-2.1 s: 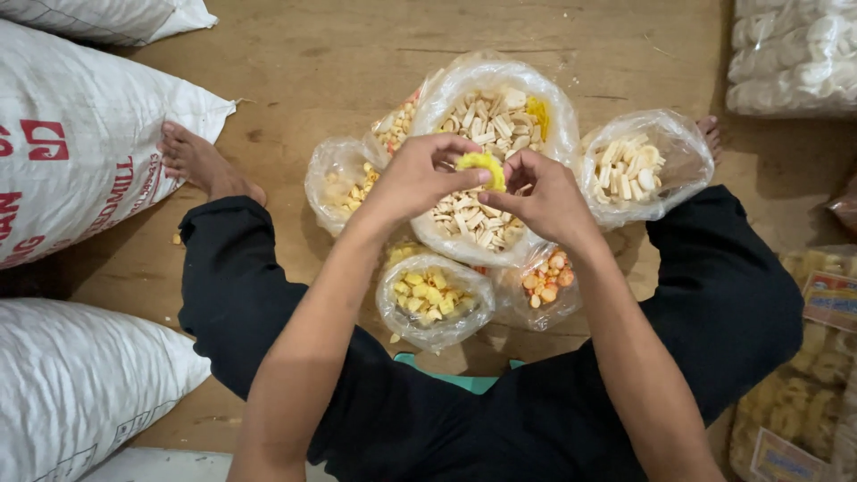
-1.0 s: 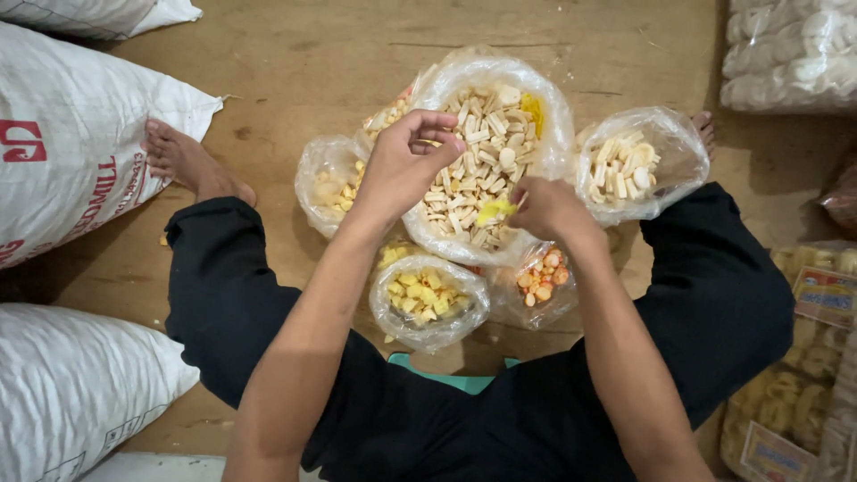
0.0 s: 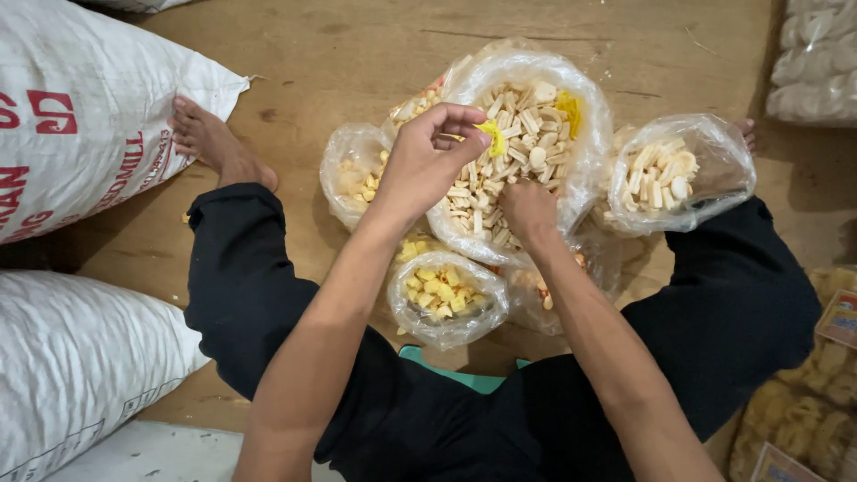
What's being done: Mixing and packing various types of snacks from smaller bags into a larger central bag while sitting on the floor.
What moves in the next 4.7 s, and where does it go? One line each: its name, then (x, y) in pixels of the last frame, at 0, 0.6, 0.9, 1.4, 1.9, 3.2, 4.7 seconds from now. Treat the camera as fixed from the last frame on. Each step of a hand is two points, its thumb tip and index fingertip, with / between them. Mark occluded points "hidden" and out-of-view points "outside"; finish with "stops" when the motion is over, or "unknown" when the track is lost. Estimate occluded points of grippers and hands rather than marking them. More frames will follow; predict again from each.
small pale yellow snack piece: hidden (503, 188) (518, 196) hidden hidden hidden hidden
left hand: (484, 142)/(484, 117) (499, 198)/(502, 182) (505, 192)/(510, 182) (503, 173)/(507, 159) (503, 173)/(504, 161) (500, 174)/(500, 163) (499, 182)/(503, 162)
right hand: (505, 201)/(510, 204) (508, 197)/(506, 186) (531, 211)/(528, 201) (549, 199)/(547, 191) (499, 211)/(512, 181) (518, 187)/(518, 186) (534, 183)/(533, 180)

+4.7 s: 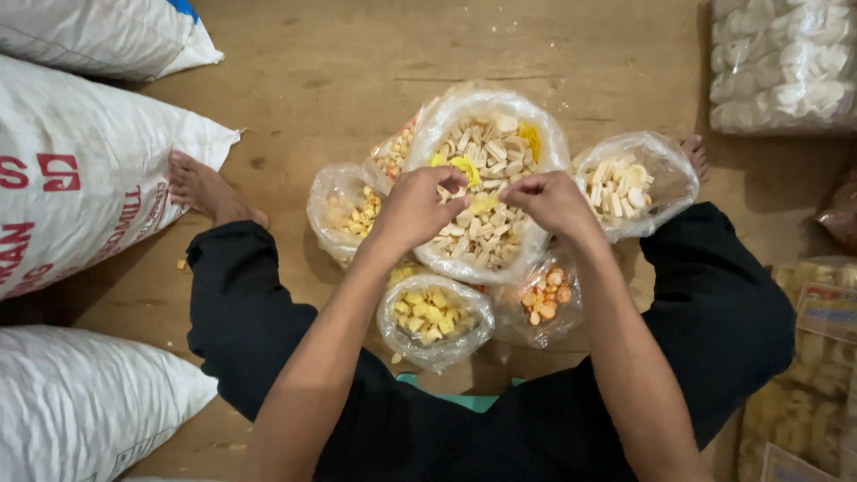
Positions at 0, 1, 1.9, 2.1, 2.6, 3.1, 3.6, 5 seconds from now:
left hand: (466, 202)/(468, 185) (454, 221)/(450, 203) (449, 228)/(449, 208) (435, 230)/(430, 205) (427, 238)/(422, 214) (430, 246)/(424, 221) (425, 246)/(420, 221) (414, 229)/(410, 211)
right hand: (498, 201)/(498, 199) (514, 234)/(511, 221) (488, 217)/(492, 217) (471, 206)/(456, 189) (469, 224)/(456, 194) (473, 254)/(472, 248) (454, 241)/(438, 206) (446, 237)/(446, 237)

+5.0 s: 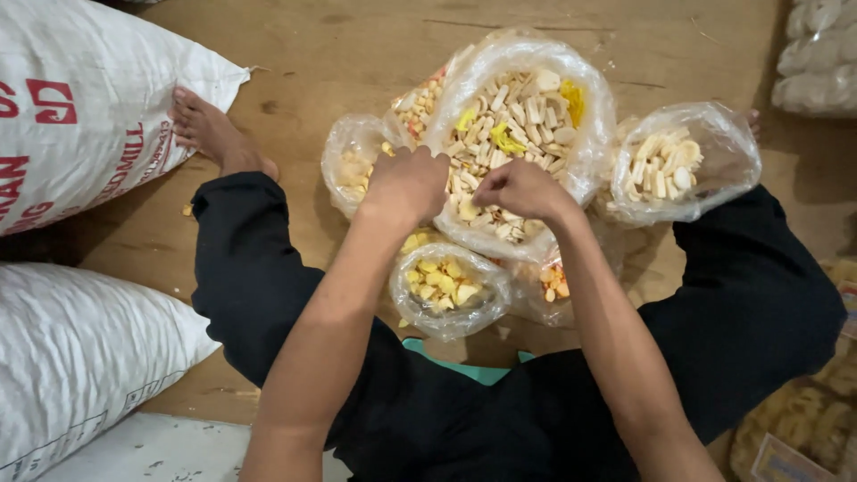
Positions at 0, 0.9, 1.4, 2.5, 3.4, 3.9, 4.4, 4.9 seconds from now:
left hand: (438, 194)/(435, 174) (443, 201)/(439, 178) (446, 201)/(446, 178) (465, 190)/(472, 168) (440, 236)/(445, 228) (441, 232)/(448, 229) (442, 233)/(450, 232) (439, 229)/(445, 226)
right hand: (474, 206)/(473, 205) (488, 210)/(493, 206) (469, 174)/(473, 177) (483, 175)/(488, 174) (524, 207)/(530, 203) (542, 203)/(542, 203) (537, 204)/(542, 204) (536, 210)/(540, 208)

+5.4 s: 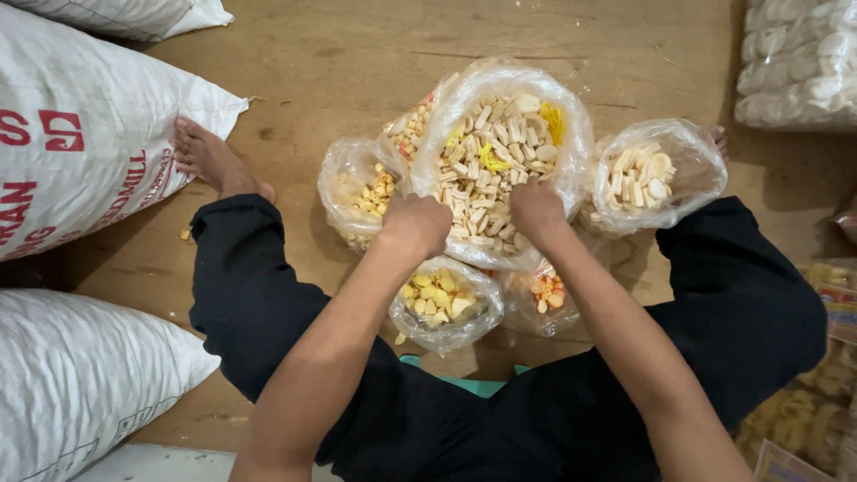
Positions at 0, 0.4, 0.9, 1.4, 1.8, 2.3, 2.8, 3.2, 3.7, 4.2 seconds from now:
left hand: (435, 247)/(433, 235) (442, 246)/(436, 233) (434, 242)/(434, 238) (434, 236)/(437, 236) (434, 242)/(436, 238) (444, 219)/(462, 196) (479, 261)/(493, 221) (451, 256)/(454, 223) (458, 257)/(461, 227) (414, 203)/(416, 186)
right hand: (521, 212)/(524, 209) (480, 249)/(472, 248) (503, 199)/(503, 195) (495, 190)/(502, 187) (493, 194)/(493, 200) (486, 214)/(486, 202) (510, 246)/(510, 220) (453, 335)/(431, 311) (472, 311)/(462, 287) (493, 229)/(490, 213)

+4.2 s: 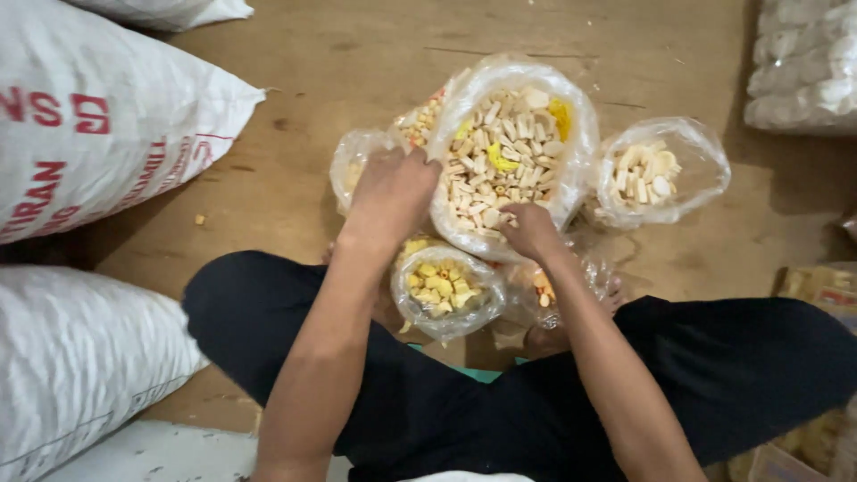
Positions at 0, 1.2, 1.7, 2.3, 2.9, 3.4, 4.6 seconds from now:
left hand: (428, 194)/(431, 178) (434, 187)/(434, 163) (462, 193)/(464, 168) (386, 191)/(383, 197) (415, 197)/(412, 192) (429, 206)/(425, 199) (410, 201)/(405, 187)
right hand: (501, 226)/(499, 211) (500, 197)/(509, 198) (481, 177)/(476, 182) (493, 208)/(487, 194) (495, 202)/(491, 196) (488, 201)/(491, 200) (493, 208)/(488, 202)

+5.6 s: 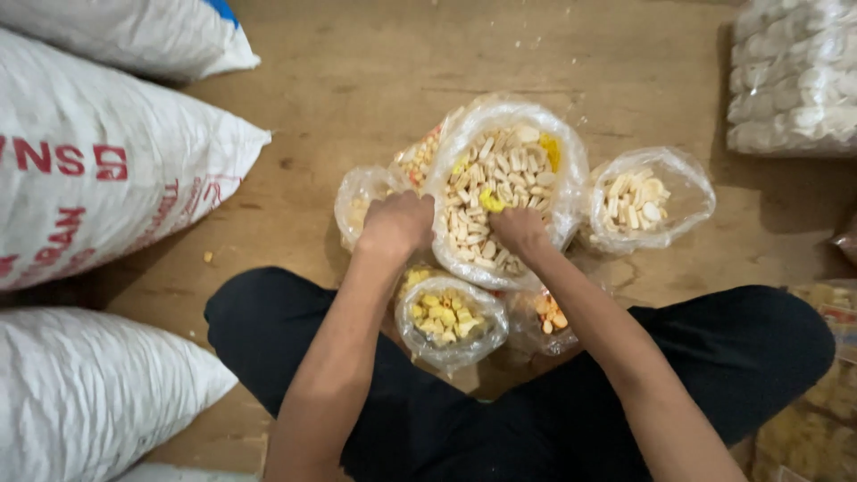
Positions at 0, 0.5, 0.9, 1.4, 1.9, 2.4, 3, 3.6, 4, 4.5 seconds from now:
small pale yellow snack piece: hidden hidden (508, 216) (463, 285) hidden hidden hidden hidden hidden hidden
left hand: (431, 236)/(423, 212) (502, 225)/(502, 205) (509, 234)/(509, 216) (455, 298)/(457, 285) (442, 270)/(444, 266) (436, 250)/(440, 255) (449, 267)/(448, 260) (510, 278)/(497, 255) (480, 268)/(476, 261) (531, 240)/(526, 228)
right hand: (506, 228)/(507, 235) (526, 221)/(520, 218) (518, 214)/(515, 214) (518, 203)/(508, 202) (514, 246)/(503, 234) (505, 252)/(499, 239) (521, 241)/(511, 231) (645, 208)/(657, 184) (597, 233)/(596, 216) (567, 242)/(561, 220)

